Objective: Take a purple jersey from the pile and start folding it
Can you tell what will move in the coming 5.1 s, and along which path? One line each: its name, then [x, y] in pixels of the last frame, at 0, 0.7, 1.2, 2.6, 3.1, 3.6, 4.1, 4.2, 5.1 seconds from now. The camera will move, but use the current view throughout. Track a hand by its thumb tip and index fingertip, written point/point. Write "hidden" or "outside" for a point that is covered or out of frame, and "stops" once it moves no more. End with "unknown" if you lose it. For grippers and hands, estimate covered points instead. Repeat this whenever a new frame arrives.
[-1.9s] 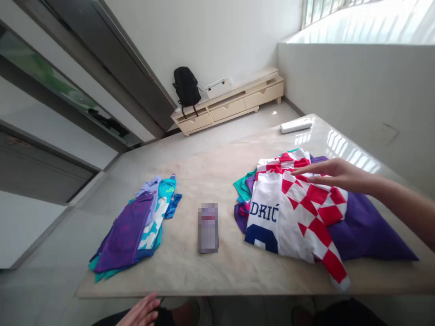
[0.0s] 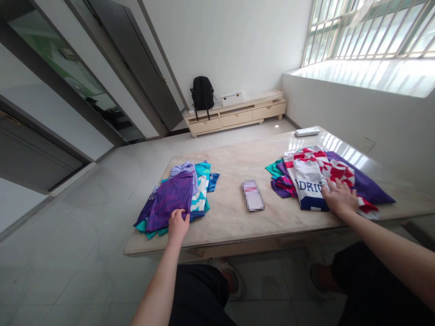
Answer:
purple jersey with pink striped sleeve: [170, 201] [169, 202] [354, 280] [277, 234] [262, 245] [278, 285] [266, 282] [264, 285] [255, 251]
left hand: [188, 215]/[186, 212] [177, 211]/[176, 216] [297, 313]/[309, 289] [264, 236]/[260, 223] [264, 237]/[260, 234] [267, 251]/[269, 244] [272, 269]/[265, 261] [273, 271]/[264, 263] [221, 214]/[220, 216]
right hand: [323, 186]/[328, 179] [316, 183]/[321, 174] [256, 239]/[244, 243] unknown

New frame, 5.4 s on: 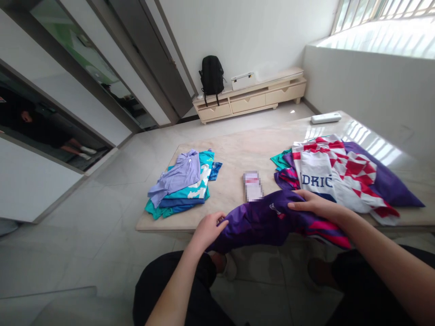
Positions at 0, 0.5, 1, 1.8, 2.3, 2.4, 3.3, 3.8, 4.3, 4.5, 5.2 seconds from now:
purple jersey with pink striped sleeve: [272, 220] [277, 236] [266, 231] [263, 221] [263, 231] [263, 234] [259, 236] [257, 236] [257, 231] [260, 232] [261, 243]
left hand: [231, 221]/[229, 221] [275, 251]/[273, 246] [247, 219]/[240, 233] [230, 208]/[231, 221] [236, 209]/[240, 214] [243, 214]/[245, 218] [236, 216]/[239, 219] [231, 210]/[224, 211] [232, 210]/[227, 215] [235, 213]/[228, 215] [233, 222]/[227, 227]
right hand: [286, 207]/[278, 206] [270, 230]/[263, 220] [269, 215]/[270, 217] [280, 194]/[275, 193] [273, 204]/[268, 200] [269, 210]/[264, 206] [267, 212]/[264, 212] [276, 233]/[276, 233] [279, 214]/[288, 218] [278, 207]/[285, 216] [293, 217]/[299, 217]

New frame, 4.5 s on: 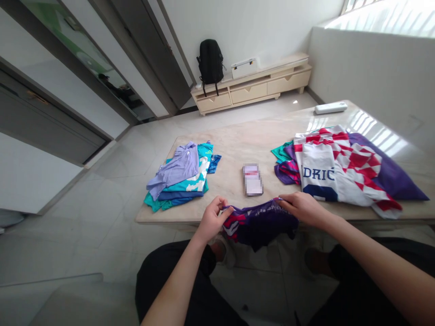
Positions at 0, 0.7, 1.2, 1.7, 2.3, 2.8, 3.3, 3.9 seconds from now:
purple jersey with pink striped sleeve: [258, 225] [259, 236] [233, 282] [247, 315] [242, 275] outside hidden outside
left hand: [233, 207]/[226, 208] [230, 215]/[225, 221] [154, 256]/[165, 249] [145, 251]/[145, 239] [148, 218]/[159, 208] outside/[172, 317] unknown
right hand: [277, 201]/[284, 209] [292, 211]/[298, 210] [297, 258]/[304, 247] [346, 225]/[336, 207] [381, 198]/[354, 179] unknown

